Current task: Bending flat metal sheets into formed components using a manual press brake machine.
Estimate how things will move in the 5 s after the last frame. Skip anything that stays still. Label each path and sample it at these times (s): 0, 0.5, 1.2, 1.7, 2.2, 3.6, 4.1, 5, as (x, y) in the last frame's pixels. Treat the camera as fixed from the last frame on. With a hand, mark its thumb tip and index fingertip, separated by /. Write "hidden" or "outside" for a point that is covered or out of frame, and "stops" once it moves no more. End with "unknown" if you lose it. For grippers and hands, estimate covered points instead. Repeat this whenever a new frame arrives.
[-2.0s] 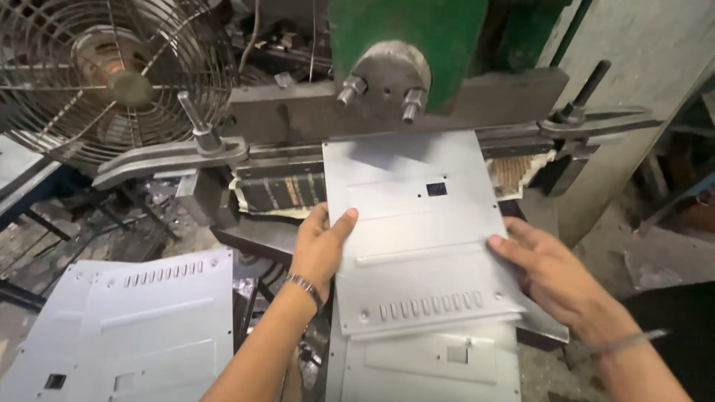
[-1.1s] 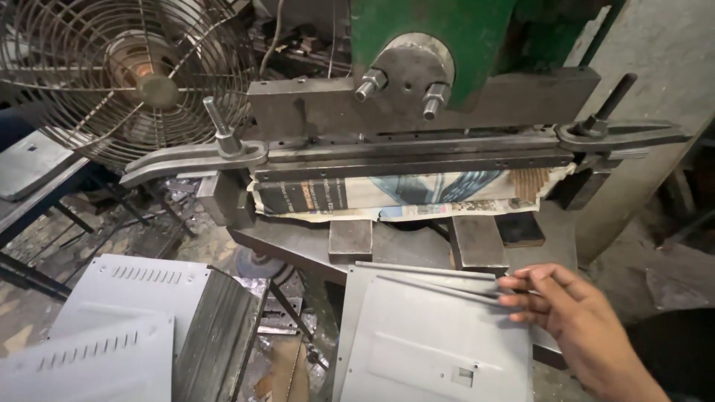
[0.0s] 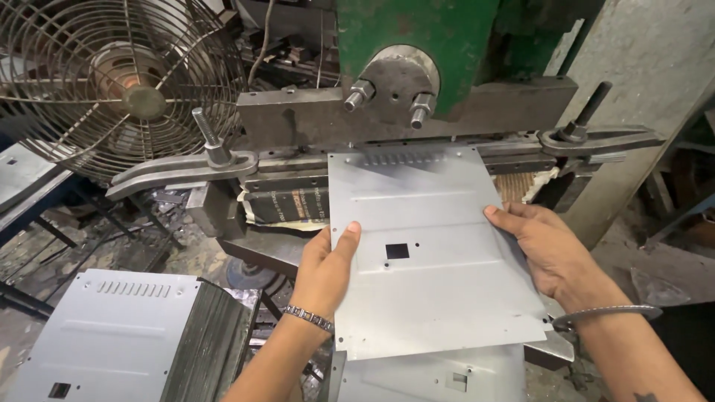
louvered grey metal sheet: (427, 251) (424, 255) (311, 274) (428, 246) (430, 244) (437, 369) stops
stained louvered metal sheet: (106, 338) (106, 338) (106, 338) (106, 338) (106, 338) hidden hidden (428, 250)
left hand: (354, 226)/(365, 224) (358, 229)/(359, 226) (434, 264)/(400, 264) (344, 216)/(351, 218) (344, 211)/(345, 212) unknown
right hand: (490, 210)/(483, 214) (492, 218)/(484, 217) (405, 316)/(388, 309) (493, 236)/(475, 242) (493, 230)/(475, 237) (568, 291)/(547, 299) (470, 288)/(431, 303) (495, 235)/(482, 240)

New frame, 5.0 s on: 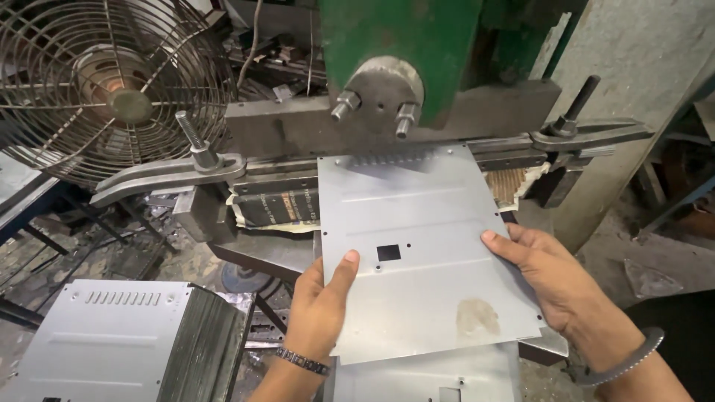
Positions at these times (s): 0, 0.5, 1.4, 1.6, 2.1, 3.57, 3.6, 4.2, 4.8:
stained louvered metal sheet: (420, 252) (413, 268) (414, 254) (420, 251) (423, 249) (421, 372) stops
louvered grey metal sheet: (98, 344) (98, 344) (98, 344) (98, 344) (98, 344) hidden hidden hidden (365, 288)
left hand: (351, 254)/(364, 254) (343, 271)/(354, 272) (330, 222)/(315, 228) (336, 219)/(345, 222) (338, 216)/(345, 218) unknown
right hand: (487, 235)/(474, 240) (490, 260)/(482, 253) (482, 230)/(466, 240) (482, 228)/(463, 239) (486, 225)/(472, 240) (534, 308)/(517, 317) (530, 306)/(513, 314) (468, 311)/(458, 329) (452, 263)/(430, 275)

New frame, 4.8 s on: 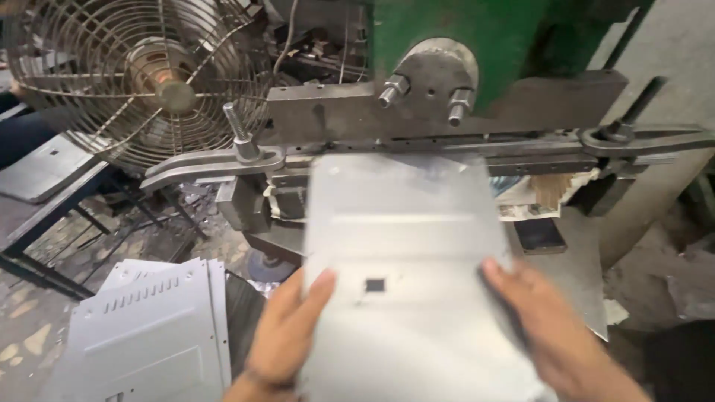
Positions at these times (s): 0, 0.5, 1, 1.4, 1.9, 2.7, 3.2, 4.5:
louvered grey metal sheet: (408, 279) (462, 249) (468, 248) (463, 246) (422, 352) (471, 239) (469, 243) (467, 362)
louvered grey metal sheet: (140, 341) (140, 341) (140, 341) (140, 341) (140, 341) (140, 341) (140, 341) (168, 309)
left hand: (315, 287)/(325, 271) (379, 235)/(393, 234) (383, 233)/(397, 232) (379, 237)/(389, 237) (406, 323)/(379, 302) (379, 202)/(392, 206) (378, 207)/(389, 211) (216, 311)/(226, 285)
right hand: (494, 261)/(468, 272) (523, 228)/(506, 236) (527, 228)/(508, 237) (521, 236)/(503, 237) (444, 335)/(457, 292) (531, 219)/(511, 230) (527, 222)/(508, 235) (552, 285)/(523, 292)

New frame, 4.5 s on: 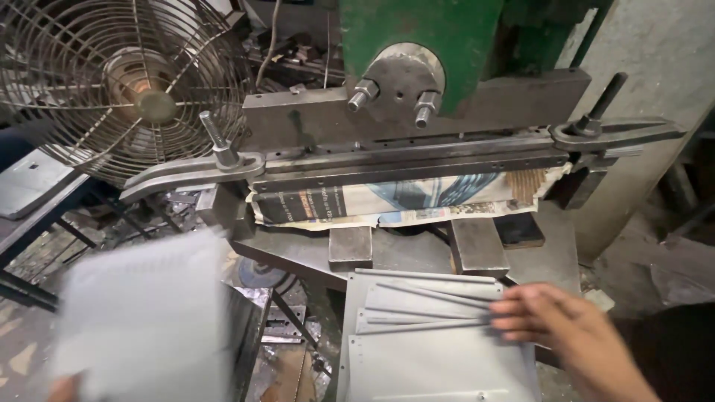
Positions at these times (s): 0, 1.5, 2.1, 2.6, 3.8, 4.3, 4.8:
louvered grey metal sheet: (145, 329) (445, 254) (444, 253) (441, 261) hidden hidden (343, 361)
left hand: (203, 326)/(212, 299) (367, 242)/(381, 249) (365, 240)/(383, 247) (361, 245)/(374, 254) unknown
right hand: (534, 286)/(507, 294) (506, 227)/(495, 234) (506, 227)/(500, 230) (508, 230)/(493, 232) unknown

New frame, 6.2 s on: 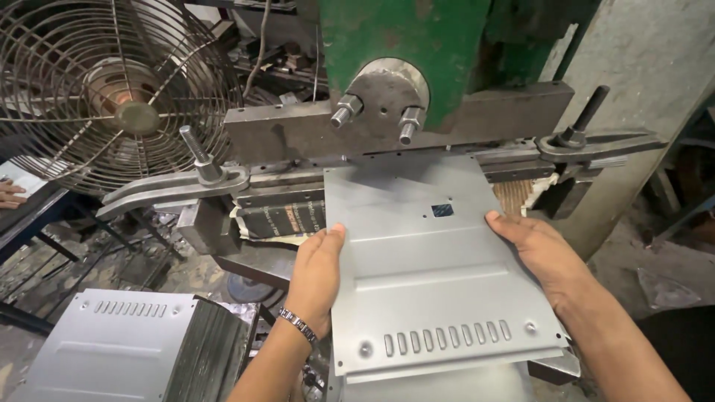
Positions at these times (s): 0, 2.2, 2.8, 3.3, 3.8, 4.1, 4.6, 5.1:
louvered grey metal sheet: (430, 262) (418, 396) stops
louvered grey metal sheet: (106, 348) (96, 362) outside (375, 307) (419, 283) (423, 284) (404, 323) (401, 345)
left hand: (337, 228)/(345, 231) (43, 355)/outside outside (302, 316)/(315, 311) (355, 281)/(370, 293) (357, 281)/(373, 286) (332, 312)/(343, 305) (368, 285)/(353, 236)
right hand: (491, 217)/(478, 229) (466, 375)/(453, 373) (447, 396)/(439, 401) (472, 283)/(445, 299) (489, 268)/(482, 275) (489, 268)/(482, 275) (500, 299)/(530, 257) (439, 315)/(432, 326)

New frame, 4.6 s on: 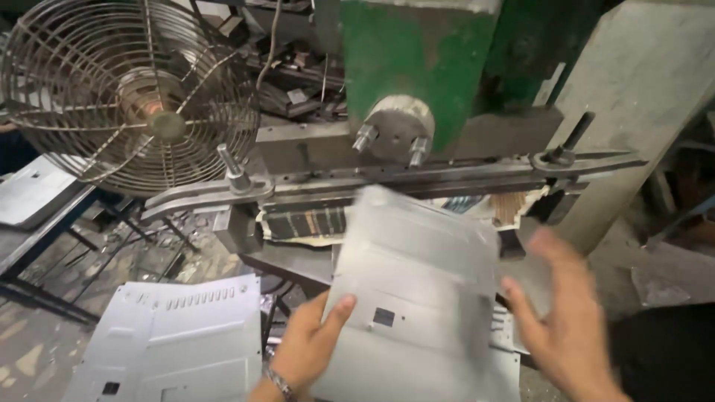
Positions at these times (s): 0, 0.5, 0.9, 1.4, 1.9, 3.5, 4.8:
louvered grey metal sheet: (408, 307) (403, 329) (412, 267) (420, 265) (423, 265) (435, 371) (435, 371)
louvered grey metal sheet: (203, 341) (203, 341) (203, 341) (203, 341) (203, 341) hidden (429, 265)
left hand: (340, 296)/(350, 290) (375, 270)/(362, 224) (350, 238)/(354, 230) (362, 227)/(369, 228) (364, 227)/(371, 228) unknown
right hand: (500, 285)/(529, 246) (442, 299)/(435, 310) (470, 245)/(456, 255) (473, 241)/(459, 251) (476, 240)/(462, 253) (474, 304)/(452, 307) (472, 235)/(467, 235)

